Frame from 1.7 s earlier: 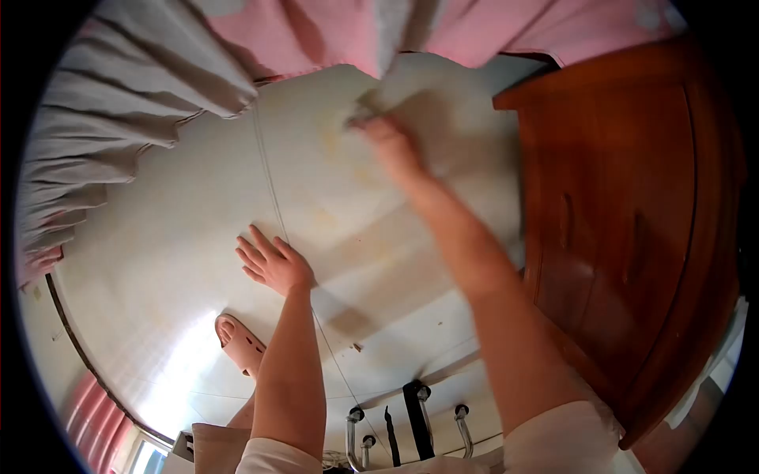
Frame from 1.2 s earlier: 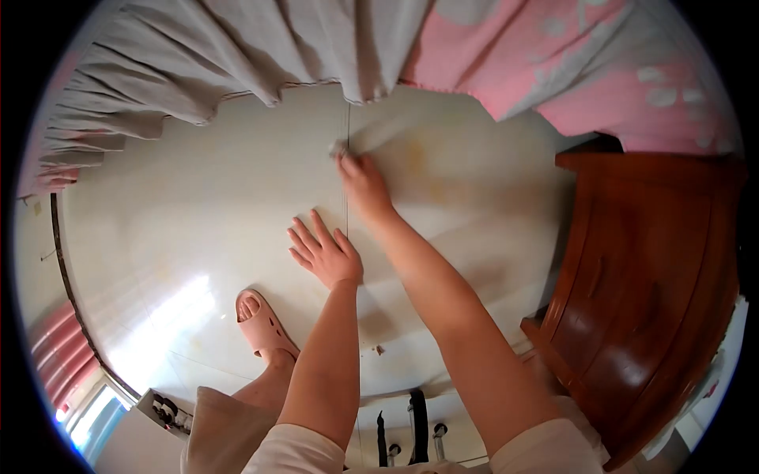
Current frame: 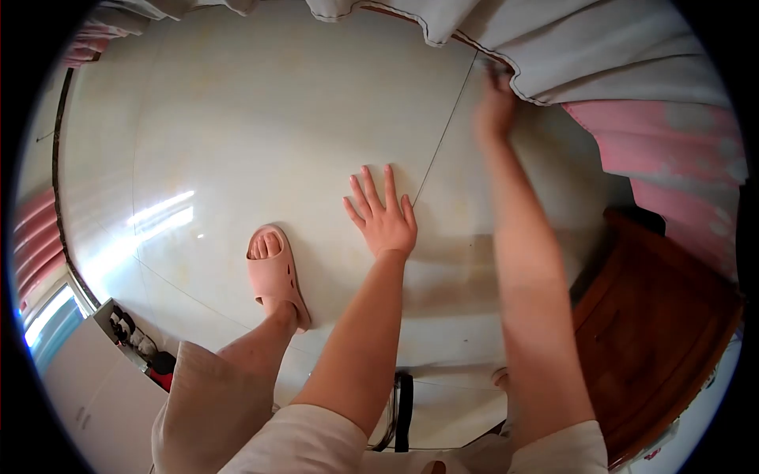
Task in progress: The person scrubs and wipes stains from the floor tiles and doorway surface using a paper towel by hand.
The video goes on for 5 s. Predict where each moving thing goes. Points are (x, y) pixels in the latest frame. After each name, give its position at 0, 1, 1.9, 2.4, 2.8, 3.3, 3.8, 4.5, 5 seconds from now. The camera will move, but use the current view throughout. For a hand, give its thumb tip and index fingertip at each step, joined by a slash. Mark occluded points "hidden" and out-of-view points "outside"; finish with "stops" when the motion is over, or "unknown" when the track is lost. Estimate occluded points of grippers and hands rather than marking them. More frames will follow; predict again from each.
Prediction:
crumpled white paper towel: (496, 70) (537, 201) (468, 253) (462, 249) (464, 243) (472, 258) (476, 250) (507, 221) (511, 214)
left hand: (403, 193)/(387, 163) (366, 210)/(357, 183) stops
right hand: (479, 71)/(484, 70) (520, 218)/(518, 202) (477, 265)/(472, 253) (473, 253)/(470, 248) (476, 250)/(471, 241) (473, 263)/(475, 256) (477, 259)/(475, 256) (496, 236)/(497, 228) (496, 233)/(500, 214)

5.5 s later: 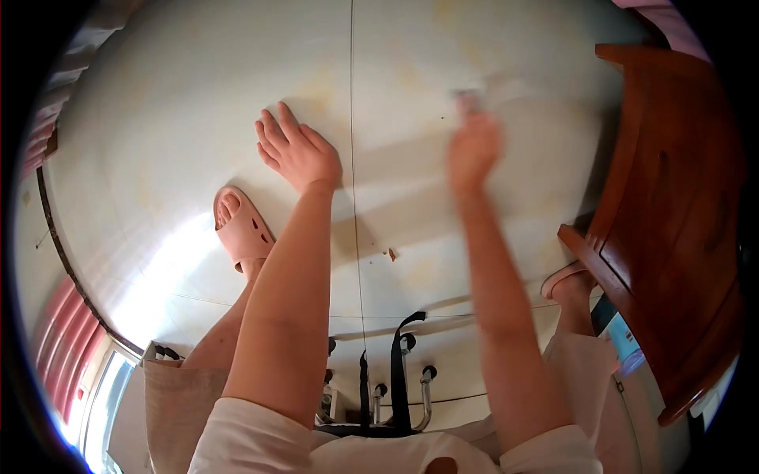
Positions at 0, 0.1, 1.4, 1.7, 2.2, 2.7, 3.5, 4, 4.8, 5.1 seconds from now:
crumpled white paper towel: (467, 100) (385, 138) (410, 15) outside outside outside (423, 97) (460, 104) (442, 133) (424, 107)
right hand: (463, 124)/(463, 112) (393, 151)/(394, 150) (413, 43)/(402, 17) outside outside outside (433, 121)/(432, 101) (466, 119)/(460, 103) (457, 135)/(451, 126) (434, 114)/(426, 104)

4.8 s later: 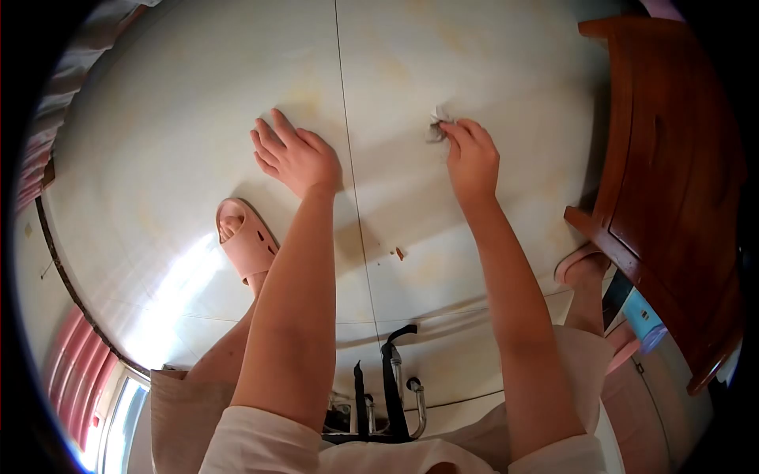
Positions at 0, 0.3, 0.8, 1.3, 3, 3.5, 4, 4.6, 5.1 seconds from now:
crumpled white paper towel: (438, 126) (418, 101) (520, 199) (508, 281) (416, 216) (373, 143) (487, 259) (435, 281) (398, 253)
left hand: (298, 126)/(273, 107) (301, 126)/(274, 108) (305, 125)/(273, 109) (358, 232)/(346, 223) (334, 174)/(339, 140) stops
right hand: (453, 126)/(446, 118) (428, 108)/(419, 98) (520, 207)/(520, 195) (514, 272)/(525, 258) (436, 228)/(423, 219) (383, 166)/(376, 146) (475, 272)/(487, 254) (425, 288)/(444, 275) (395, 266)/(405, 242)

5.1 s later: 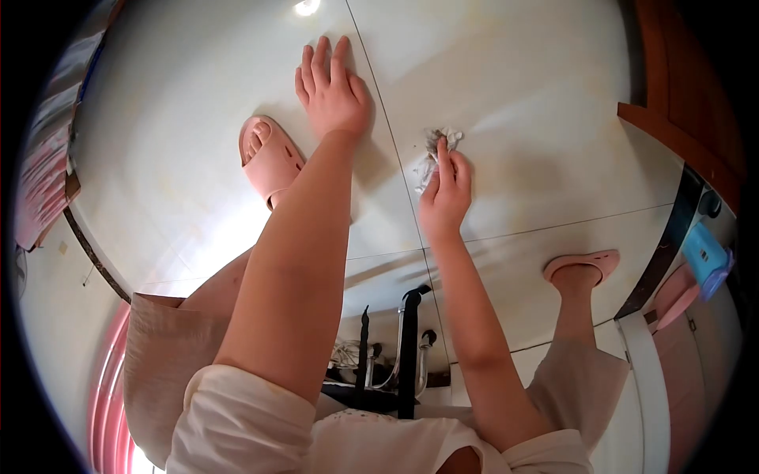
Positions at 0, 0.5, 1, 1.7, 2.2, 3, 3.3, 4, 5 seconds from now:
crumpled white paper towel: (436, 152) (414, 151) (439, 184) (654, 374) (633, 468) (547, 190) (430, 139) (458, 203) (543, 200)
left hand: (348, 71)/(347, 36) (347, 70)/(346, 35) (350, 70)/(345, 35) (626, 383)/(682, 333) outside (438, 166)/(404, 132) (372, 151)/(365, 159) (368, 146)/(364, 152) (370, 147)/(365, 152)
right hand: (435, 170)/(442, 136) (418, 168)/(411, 143) (445, 187)/(443, 173) (663, 381)/(678, 340) (642, 457)/(655, 436) (539, 192)/(542, 169) (448, 130)/(428, 122) (476, 213)/(461, 200) (545, 209)/(550, 191)

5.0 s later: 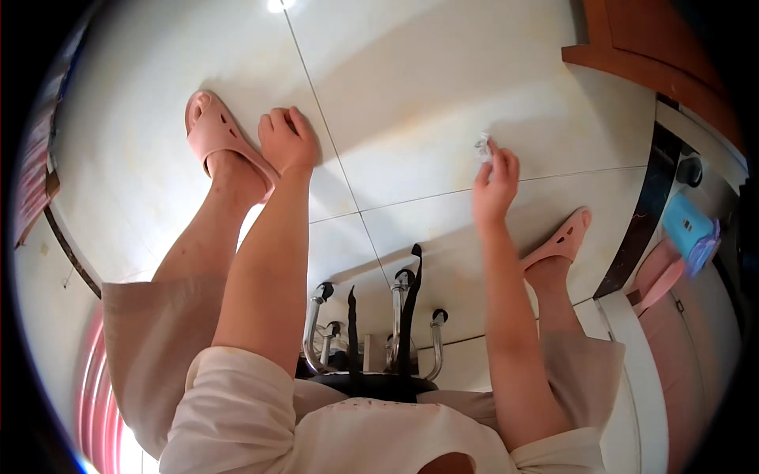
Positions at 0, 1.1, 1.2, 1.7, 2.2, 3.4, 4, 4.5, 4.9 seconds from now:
crumpled white paper towel: (484, 149) (363, 157) (404, 132) (453, 22) outside outside outside outside outside
left hand: (295, 107)/(293, 113) (294, 109)/(288, 116) (294, 106)/(289, 114) (291, 106)/(288, 114) (284, 103)/(282, 111) (281, 107)/(279, 115) stops
right hand: (489, 160)/(490, 138) (387, 160)/(377, 147) (418, 134)/(407, 122) (462, 25)/(450, 14) outside outside outside outside outside

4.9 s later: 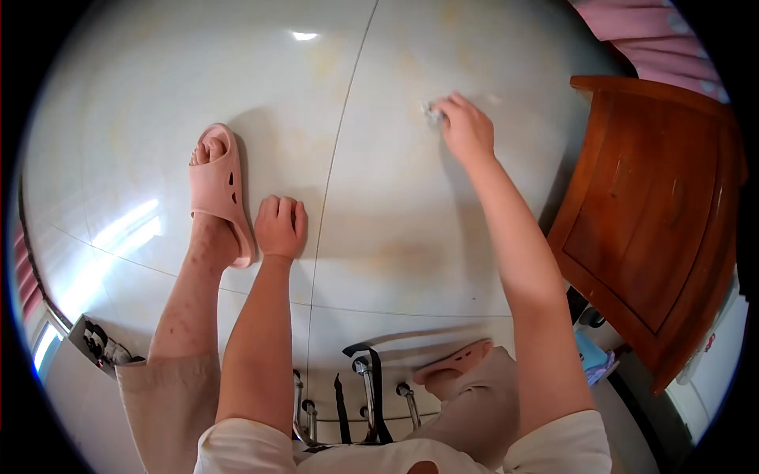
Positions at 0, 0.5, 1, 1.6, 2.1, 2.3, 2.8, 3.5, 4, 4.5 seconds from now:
crumpled white paper towel: (433, 113) (431, 107) (435, 120) (451, 168) (486, 223) (477, 200) (470, 271) (516, 309) (499, 309) (478, 308)
left hand: (300, 202)/(294, 207) (297, 202)/(293, 207) (299, 200)/(294, 206) (298, 201)/(294, 206) (302, 200)/(297, 204) (307, 201)/(300, 204) (423, 233)/(429, 214) (479, 239)/(484, 213) (508, 301)/(506, 291) (503, 270)/(500, 265)
right hand: (450, 118)/(438, 114) (447, 106)/(434, 103) (451, 121)/(437, 118) (465, 163)/(451, 152) (496, 225)/(487, 209) (480, 208)/(479, 191) (469, 276)/(473, 267) (511, 315)/(522, 307) (444, 313)/(449, 309) (474, 312)/(485, 308)

